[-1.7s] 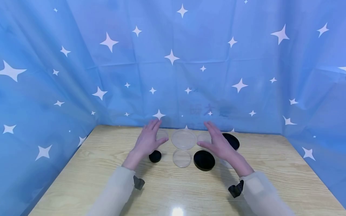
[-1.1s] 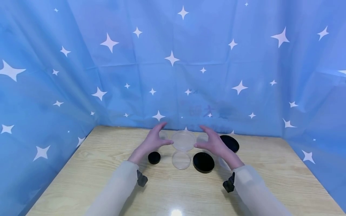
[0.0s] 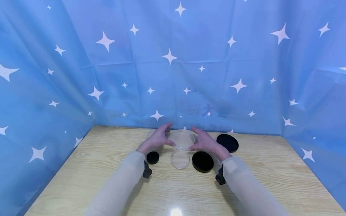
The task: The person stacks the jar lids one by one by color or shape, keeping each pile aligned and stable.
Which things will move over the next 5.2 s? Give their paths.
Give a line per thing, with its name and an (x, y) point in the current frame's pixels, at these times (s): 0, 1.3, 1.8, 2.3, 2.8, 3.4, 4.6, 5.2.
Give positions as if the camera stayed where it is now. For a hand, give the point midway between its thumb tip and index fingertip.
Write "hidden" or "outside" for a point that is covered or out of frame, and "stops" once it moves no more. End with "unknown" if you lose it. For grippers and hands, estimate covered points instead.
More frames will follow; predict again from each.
large clear plastic lid: (183, 140) (183, 140) (183, 140) (182, 140) (183, 140) (183, 139) (183, 159) (177, 177)
left hand: (178, 134) (178, 134) (180, 135) (179, 136) (178, 137) (177, 136) (175, 158) (168, 177)
right hand: (194, 138) (193, 139) (193, 139) (193, 139) (195, 139) (195, 138) (198, 160) (192, 176)

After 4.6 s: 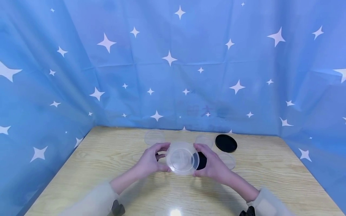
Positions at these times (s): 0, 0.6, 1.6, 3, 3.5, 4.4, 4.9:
large clear plastic lid: (182, 158) (177, 176) (167, 188) stops
left hand: (174, 158) (168, 176) (159, 187) (158, 185) (152, 160) (147, 136) (146, 134)
right hand: (197, 160) (191, 175) (181, 185) (180, 186) (182, 158) (171, 136) (168, 134)

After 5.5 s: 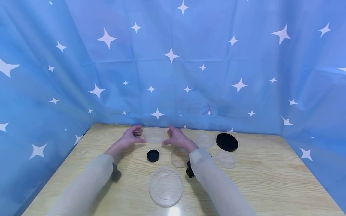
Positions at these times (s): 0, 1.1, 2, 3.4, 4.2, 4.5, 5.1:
medium clear plastic lid: (155, 136) (154, 137) (155, 139) (158, 141) (163, 165) (166, 171) (168, 184)
left hand: (148, 133) (150, 137) (151, 139) (154, 141) (157, 166) (160, 174) (162, 183)
right hand: (169, 133) (164, 137) (165, 139) (170, 140) (177, 164) (179, 174) (180, 184)

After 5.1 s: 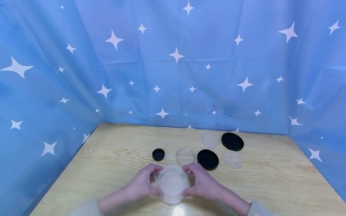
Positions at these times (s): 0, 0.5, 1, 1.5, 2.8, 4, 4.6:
left hand: (167, 182) (167, 184) (166, 184) (165, 180) (169, 166) (196, 146) (196, 139)
right hand: (186, 182) (185, 185) (184, 185) (187, 181) (209, 166) (234, 148) (229, 146)

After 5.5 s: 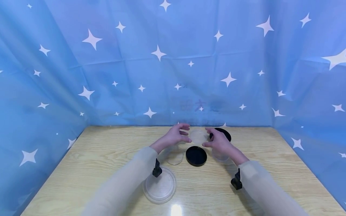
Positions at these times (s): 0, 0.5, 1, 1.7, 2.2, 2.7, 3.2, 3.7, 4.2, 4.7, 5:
small frosted plastic lid: (198, 136) (198, 136) (198, 136) (198, 138) (197, 138) (196, 137) (195, 138) (186, 142) (174, 151) (167, 161) (163, 169)
left hand: (194, 133) (193, 133) (194, 134) (195, 135) (194, 135) (195, 135) (194, 136) (183, 141) (170, 150) (161, 161) (158, 169)
right hand: (208, 135) (208, 134) (207, 136) (207, 137) (206, 137) (205, 137) (205, 139) (196, 144) (185, 151) (177, 162) (173, 170)

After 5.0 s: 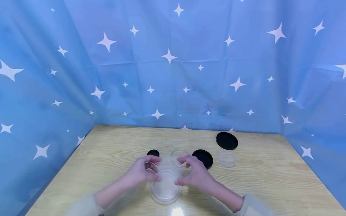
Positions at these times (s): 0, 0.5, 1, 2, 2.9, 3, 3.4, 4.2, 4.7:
small frosted plastic lid: (170, 170) (167, 182) stops
left hand: (165, 170) (162, 180) (161, 182) (162, 176) (177, 151) (178, 151) (178, 152) (179, 153) (179, 157)
right hand: (180, 171) (176, 183) (176, 186) (178, 179) (192, 150) (191, 151) (190, 153) (190, 156) (190, 158)

